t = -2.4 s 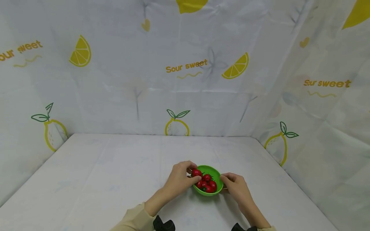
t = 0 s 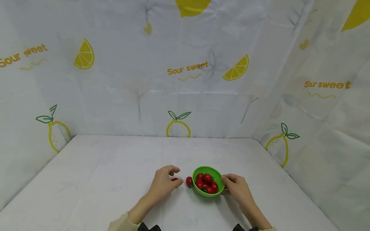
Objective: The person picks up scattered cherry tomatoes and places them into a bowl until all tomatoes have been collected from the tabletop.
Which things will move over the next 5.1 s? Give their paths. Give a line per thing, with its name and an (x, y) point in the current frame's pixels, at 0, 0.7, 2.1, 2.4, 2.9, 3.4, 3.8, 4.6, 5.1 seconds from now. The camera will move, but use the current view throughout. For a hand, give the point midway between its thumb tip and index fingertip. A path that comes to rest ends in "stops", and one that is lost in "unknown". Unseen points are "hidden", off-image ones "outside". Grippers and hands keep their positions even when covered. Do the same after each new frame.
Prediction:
red cherry tomato: (175, 180) (175, 180) (177, 177) (177, 176) (179, 175) (180, 175) (181, 175) (184, 175) (187, 173)
left hand: (185, 176) (183, 180) (184, 178) (185, 178) (187, 177) (188, 176) (189, 176) (192, 176) (195, 174)

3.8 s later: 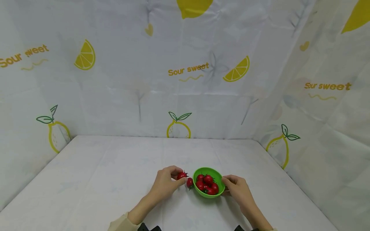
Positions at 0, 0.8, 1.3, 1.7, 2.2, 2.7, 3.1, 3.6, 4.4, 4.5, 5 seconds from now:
red cherry tomato: (182, 176) (185, 176) (188, 174) (196, 171) (205, 171) (206, 174) (207, 176) (209, 179) (209, 180) stops
left hand: (190, 177) (193, 177) (196, 175) (204, 173) (213, 172) (215, 175) (215, 177) (216, 178) (216, 179) (216, 179) (209, 173)

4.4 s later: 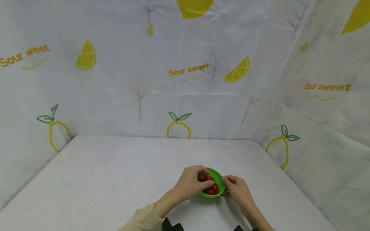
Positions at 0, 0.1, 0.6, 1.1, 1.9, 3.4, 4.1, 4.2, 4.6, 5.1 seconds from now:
red cherry tomato: (190, 183) (190, 183) (190, 183) (190, 183) (190, 183) (190, 182) (189, 180) (189, 179) (188, 177) (186, 169)
left hand: (216, 179) (216, 179) (209, 173) (196, 170) (195, 177) (197, 184) (195, 182) (195, 182) (195, 179) (193, 171)

